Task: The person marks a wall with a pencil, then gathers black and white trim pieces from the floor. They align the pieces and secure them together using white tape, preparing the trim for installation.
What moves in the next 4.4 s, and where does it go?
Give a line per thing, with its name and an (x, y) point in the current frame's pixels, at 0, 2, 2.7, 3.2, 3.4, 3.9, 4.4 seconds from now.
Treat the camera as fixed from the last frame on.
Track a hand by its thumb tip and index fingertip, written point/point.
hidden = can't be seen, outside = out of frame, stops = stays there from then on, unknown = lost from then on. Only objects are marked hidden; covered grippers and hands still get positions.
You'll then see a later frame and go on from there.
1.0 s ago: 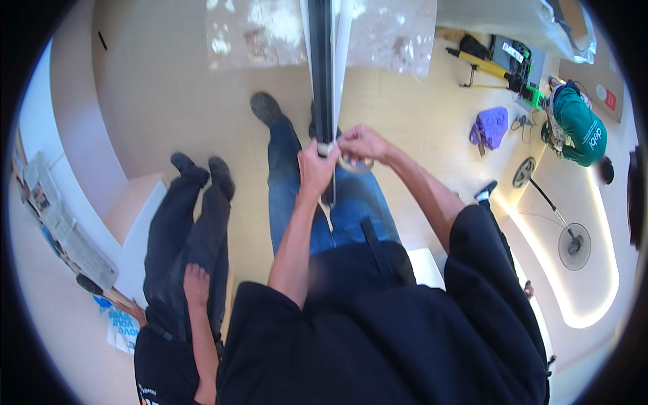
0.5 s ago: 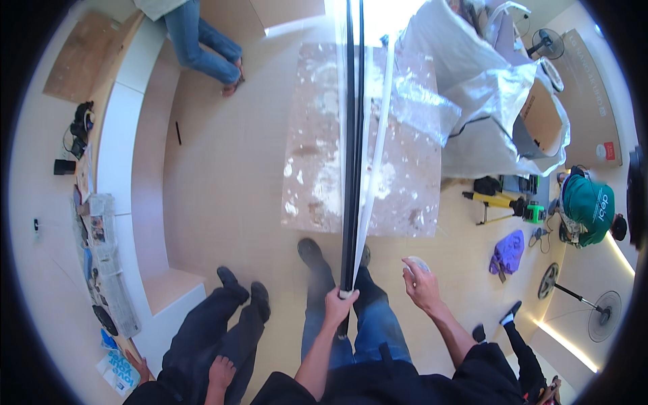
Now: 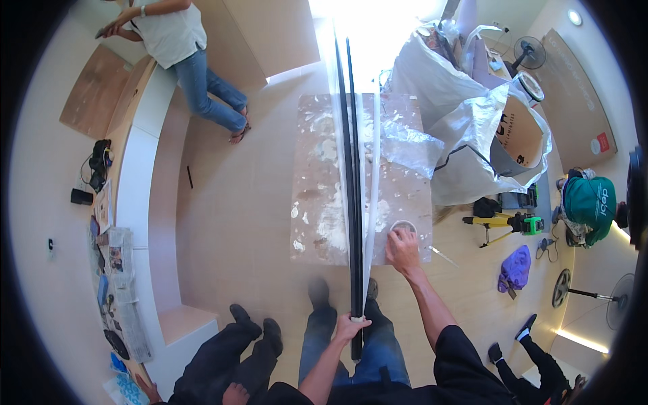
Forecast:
bundle of black and white trim strips: (356, 192) (349, 219) (334, 168) (332, 160) (334, 161) (335, 176) (330, 181)
left hand: (370, 321)/(364, 320) (353, 181)/(350, 177) (330, 97)/(350, 95) (329, 90)/(340, 84) (335, 102)/(341, 99) (346, 112)/(343, 118) (341, 131)/(343, 129)
right hand: (390, 242)/(391, 235) (360, 303)/(379, 286) (335, 316)/(352, 305) (337, 344)/(349, 342) (338, 320)/(353, 313) (334, 323)/(346, 315) (329, 299)/(346, 284)

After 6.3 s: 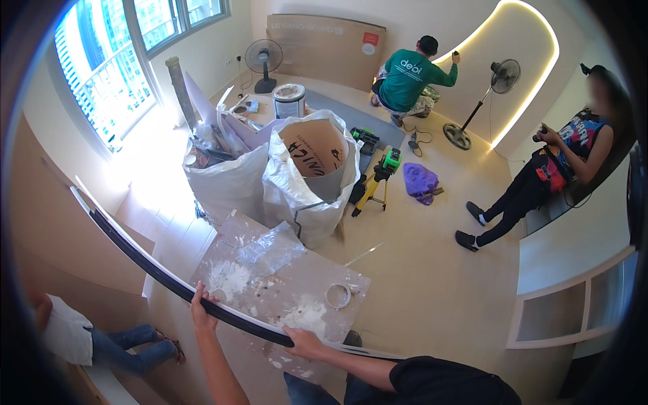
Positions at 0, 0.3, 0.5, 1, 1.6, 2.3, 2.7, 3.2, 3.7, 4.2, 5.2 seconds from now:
bundle of black and white trim strips: (239, 319) (227, 318) (228, 323) (235, 325) (262, 337) (264, 349) (260, 350) (245, 340) (233, 331) (245, 335) (244, 329)
left hand: (197, 282)/(200, 283) (171, 271)/(176, 276) (173, 274)/(175, 283) (176, 278)/(175, 284) (168, 274)/(165, 282) (147, 272)/(156, 269) (202, 310)/(203, 304) (221, 317)/(221, 314) (182, 286)/(184, 288) (187, 289)/(190, 292) (196, 288)/(198, 291)
right hand: (285, 350)/(285, 328) (277, 351)/(279, 333) (272, 351)/(275, 335) (278, 353)/(280, 332) (344, 365)/(352, 346) (355, 381)/(358, 372) (350, 383)/(353, 375) (315, 375)/(317, 358) (333, 378)/(337, 366) (339, 376)/(345, 365) (338, 306)/(333, 295)

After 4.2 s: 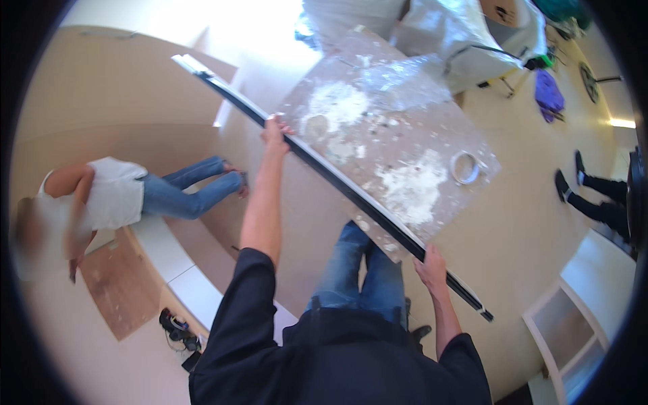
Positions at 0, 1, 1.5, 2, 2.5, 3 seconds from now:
bundle of black and white trim strips: (336, 179) (336, 171) (321, 152) (316, 145) (311, 144) (309, 138)
roll of white tape: (465, 168) (459, 164) (298, 101) (291, 100) (298, 95) (282, 32)
left hand: (275, 114)/(278, 117) (286, 113)/(288, 117) (296, 104)/(299, 108) (297, 99)/(303, 104) (296, 103)/(302, 108) (291, 100)/(302, 112)
right hand: (415, 260)/(426, 249) (455, 179)/(454, 165) (307, 106)/(308, 90) (299, 87)/(303, 85) (315, 61)/(318, 61) (295, 38)/(298, 40)

